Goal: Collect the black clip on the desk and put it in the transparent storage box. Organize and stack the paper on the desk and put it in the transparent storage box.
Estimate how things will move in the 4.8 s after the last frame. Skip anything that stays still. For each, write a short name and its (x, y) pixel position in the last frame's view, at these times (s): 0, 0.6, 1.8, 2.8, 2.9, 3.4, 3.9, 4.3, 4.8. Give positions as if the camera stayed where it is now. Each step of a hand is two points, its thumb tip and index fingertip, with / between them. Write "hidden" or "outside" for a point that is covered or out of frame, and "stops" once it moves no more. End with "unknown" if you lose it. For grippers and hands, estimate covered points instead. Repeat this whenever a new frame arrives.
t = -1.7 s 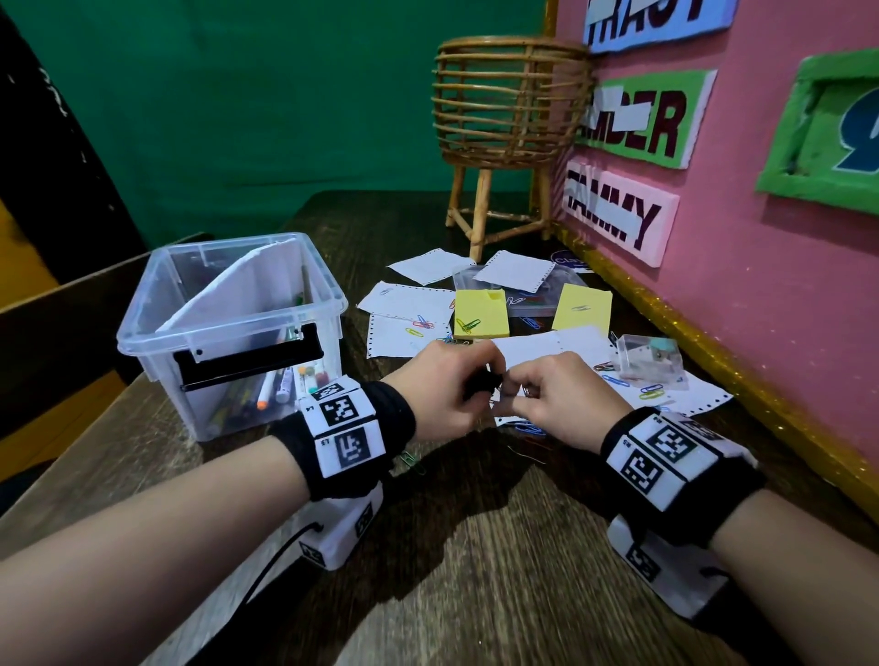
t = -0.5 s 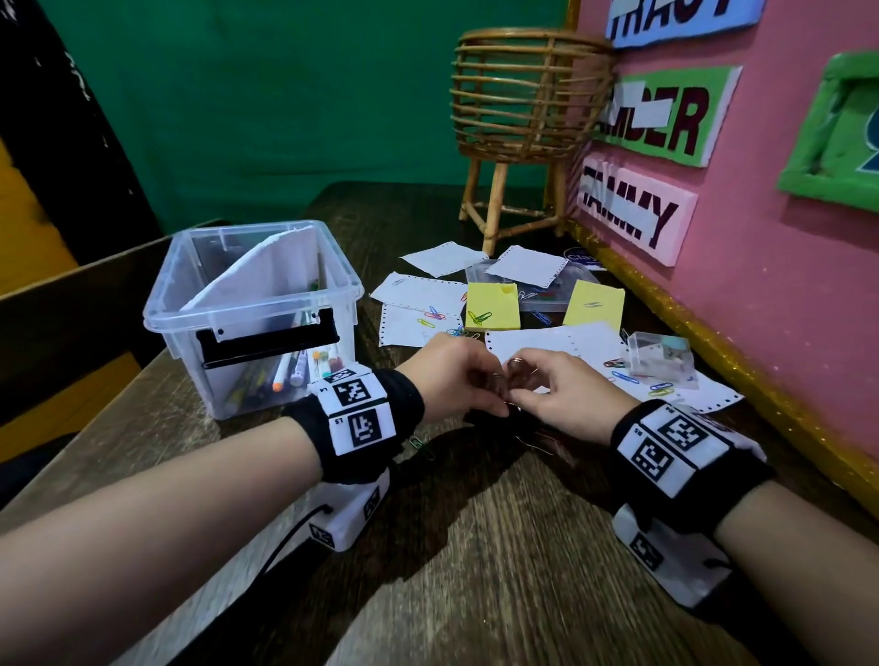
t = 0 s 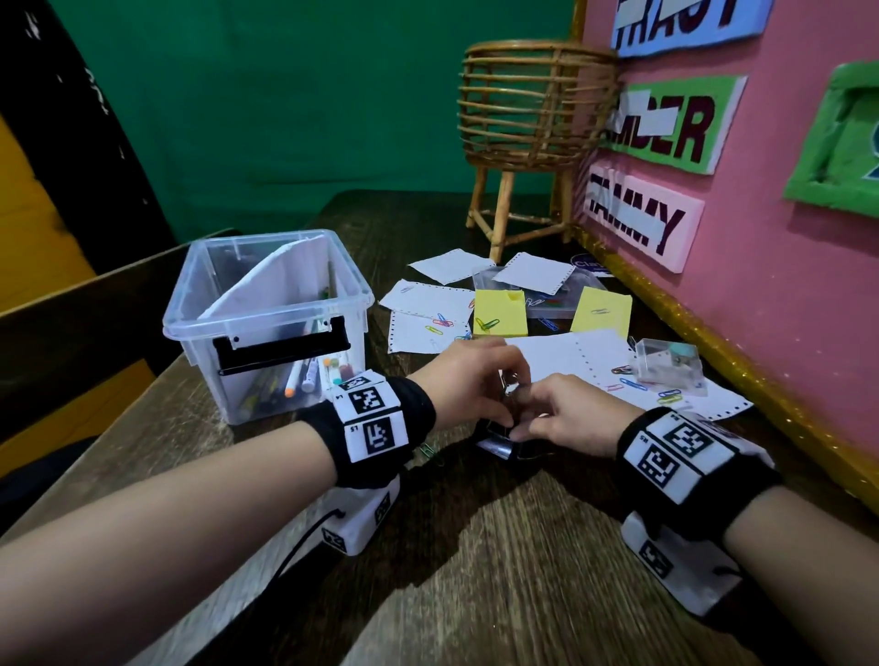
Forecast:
black binder clip: (505, 416) hidden hidden (236, 387) (236, 387) hidden hidden hidden hidden
white perforated paper sheet: (552, 357) (552, 357) (552, 357) (552, 357) (552, 357) (552, 357) (554, 350) (564, 375) (572, 383)
white perforated paper sheets: (659, 387) (659, 387) (659, 387) (659, 387) (659, 387) (659, 387) (631, 356) (646, 362) (635, 327)

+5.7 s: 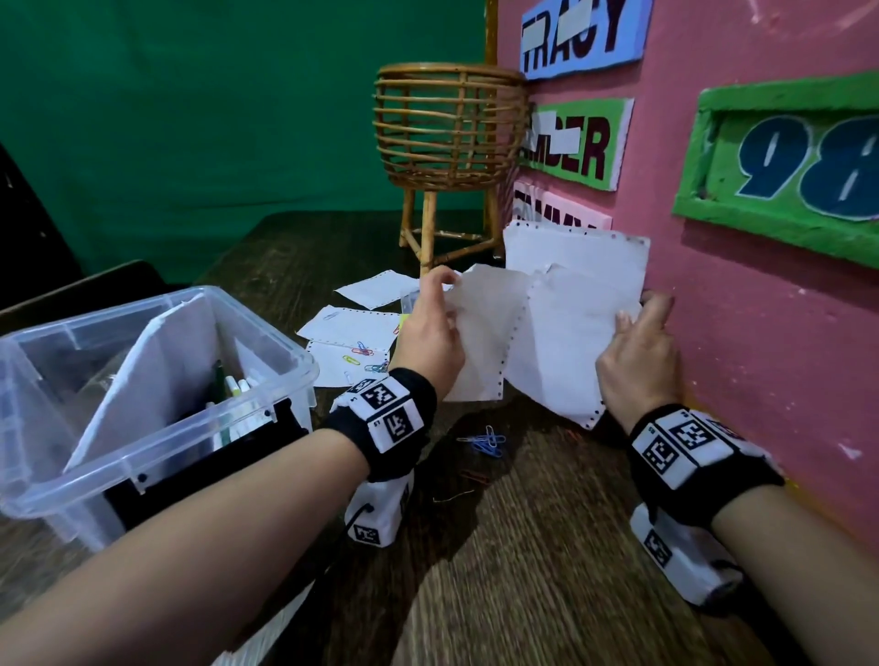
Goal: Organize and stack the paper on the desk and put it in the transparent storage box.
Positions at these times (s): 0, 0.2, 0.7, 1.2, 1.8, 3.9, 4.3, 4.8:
white perforated paper sheet: (483, 330) (484, 323) (479, 292) (479, 302) (515, 336) hidden hidden hidden
white perforated paper sheets: (574, 316) (559, 336) (562, 324) (578, 300) (525, 332) (588, 296) (581, 297) (546, 315)
white perforated paper sheet: (346, 365) (346, 365) (346, 365) (346, 365) (346, 365) (393, 403) (441, 299) (532, 329)
left hand: (447, 315)/(454, 278) (469, 315)/(472, 278) (483, 312)/(485, 304) (452, 327)/(463, 319) (495, 304)/(460, 323) (387, 432)/(362, 420) (427, 286)/(415, 276) (455, 327)/(453, 306)
right hand: (624, 313)/(633, 301) (610, 309)/(621, 301) (605, 300)/(620, 300) (614, 316)/(624, 299) (567, 318)/(592, 284) (599, 332)/(592, 302) (579, 321)/(578, 306) (562, 338)/(577, 303)

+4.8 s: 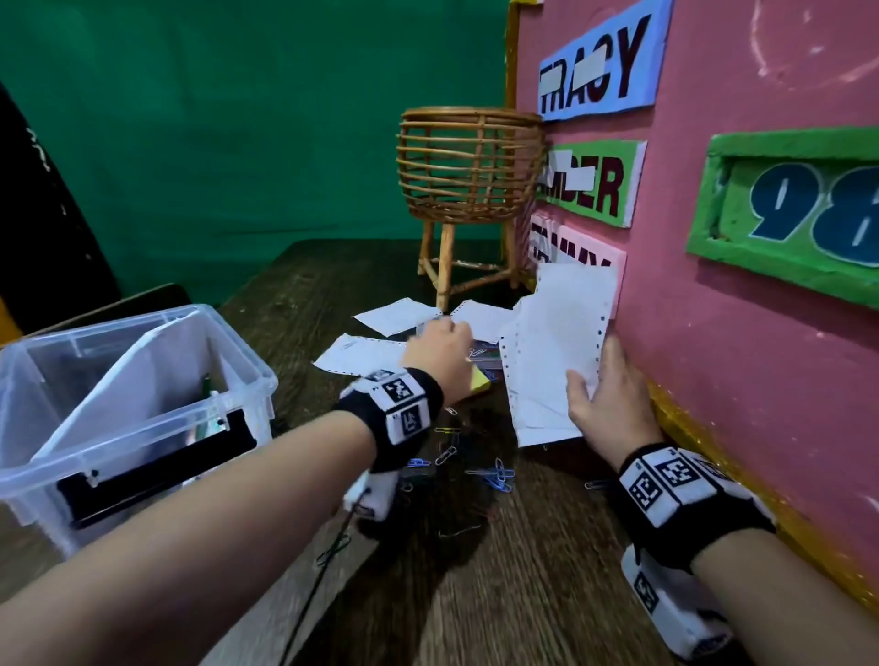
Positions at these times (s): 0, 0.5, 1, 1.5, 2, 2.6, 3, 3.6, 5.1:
white perforated paper sheets: (556, 350) (567, 341) (570, 349) (609, 325) (598, 327) (577, 309) (581, 308) (590, 314) (561, 338)
white perforated paper sheet: (360, 356) (375, 352) (388, 393) (490, 384) (585, 310) hidden hidden hidden hidden
white perforated paper sheet: (483, 319) (483, 319) (483, 319) (483, 319) (483, 319) (483, 319) (499, 313) (494, 330) (563, 346)
left hand: (467, 358)/(465, 337) (422, 391)/(385, 371) (418, 406)/(397, 397) (474, 329)/(473, 339) (531, 289)/(534, 277) (502, 357)/(498, 338) (491, 354)/(481, 354) (472, 340)/(460, 341) (477, 368)/(469, 373)
right hand: (573, 373)/(589, 338) (585, 359)/(615, 276) (599, 376)/(573, 349) (583, 345)/(595, 343) (605, 359)/(619, 325) (600, 354)/(563, 300) (599, 365)/(597, 286) (611, 376)/(595, 329) (566, 350)/(573, 356)

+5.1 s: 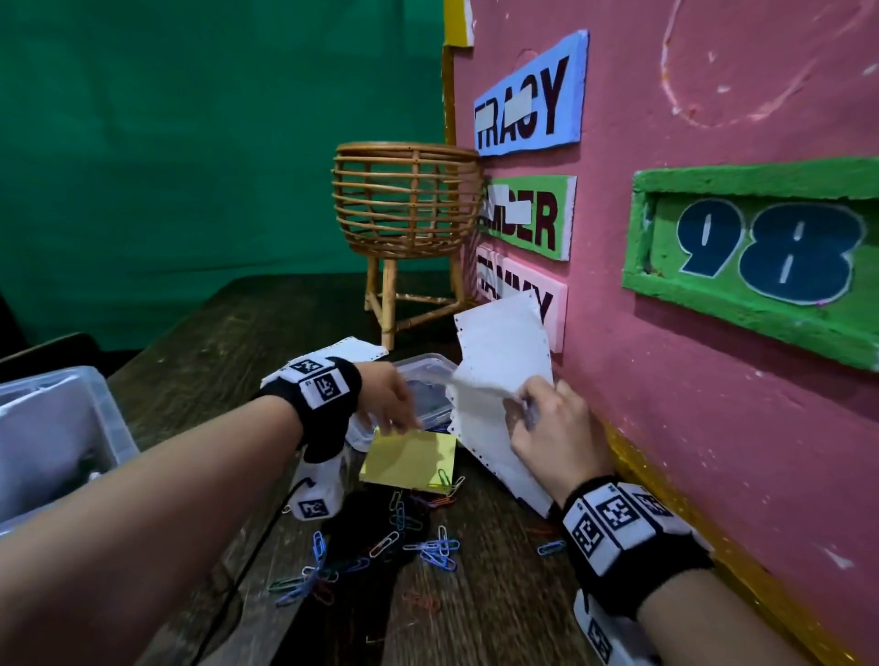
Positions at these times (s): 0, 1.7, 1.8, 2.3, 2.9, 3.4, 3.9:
white perforated paper sheets: (501, 384) (459, 368) (459, 373) (509, 434) (408, 584) (422, 445) (402, 607)
white perforated paper sheet: (488, 412) (442, 378) (444, 380) hidden hidden hidden hidden
white perforated paper sheet: (336, 354) (328, 400) (323, 404) (331, 442) (389, 532) hidden hidden
left hand: (417, 418)/(410, 424) (306, 402)/(298, 397) (311, 414)/(303, 406) (327, 406)/(323, 382) (421, 401)/(443, 382) (375, 536)/(391, 494) (397, 425)/(380, 443)
right hand: (507, 398)/(516, 404) (488, 385)/(468, 339) (484, 384)/(469, 325) (536, 424)/(581, 341) (415, 530)/(419, 492) (441, 509)/(452, 433) (420, 557)/(405, 448)

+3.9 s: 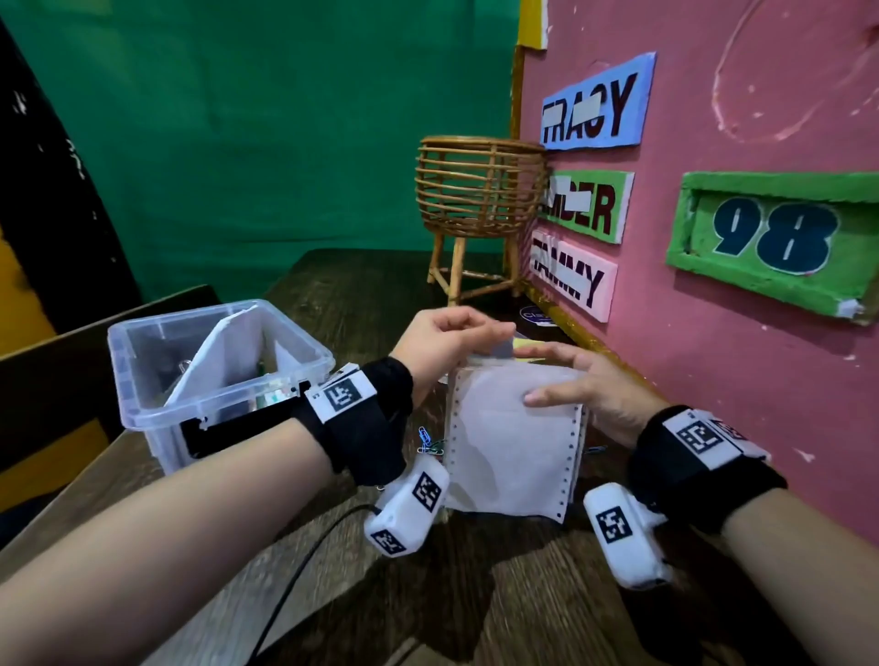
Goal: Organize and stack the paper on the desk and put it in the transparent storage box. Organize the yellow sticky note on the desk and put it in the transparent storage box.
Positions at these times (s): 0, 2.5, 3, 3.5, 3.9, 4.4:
white perforated paper sheets: (511, 437) hidden (144, 365) stops
yellow sticky note pad: (483, 389) (483, 389) (483, 389) (483, 389) (490, 389) (500, 394)

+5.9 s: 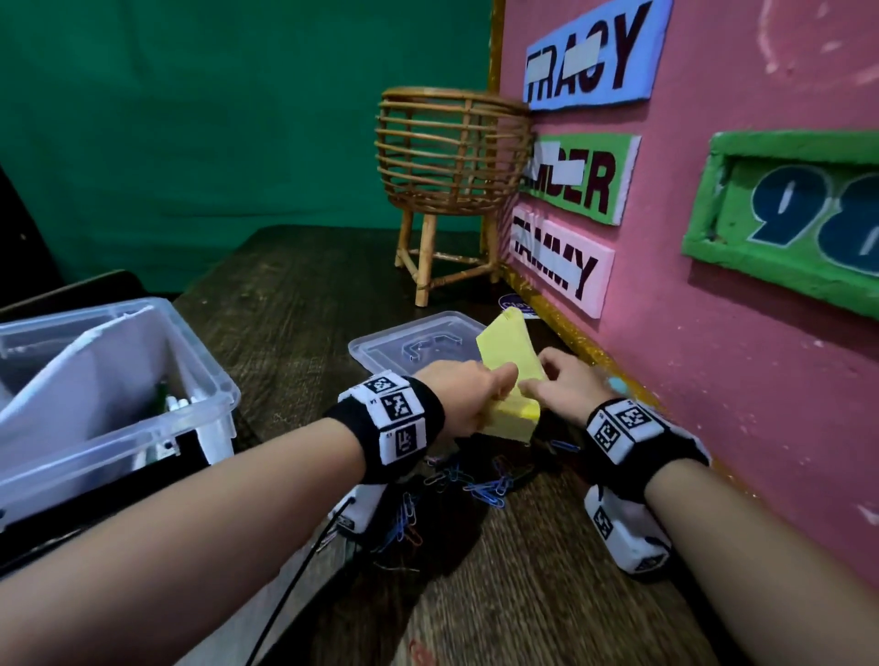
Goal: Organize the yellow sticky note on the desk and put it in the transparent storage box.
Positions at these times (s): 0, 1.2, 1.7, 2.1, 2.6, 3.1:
yellow sticky note pad: (508, 417) (415, 406) (439, 401) hidden hidden hidden
yellow sticky note pad: (510, 349) (491, 424) (454, 404) hidden hidden hidden
left hand: (483, 421)/(501, 387) (429, 364)/(446, 342) (472, 371)/(438, 251) unknown
right hand: (522, 382)/(534, 378) (498, 384)/(459, 379) (470, 434)/(458, 371) unknown

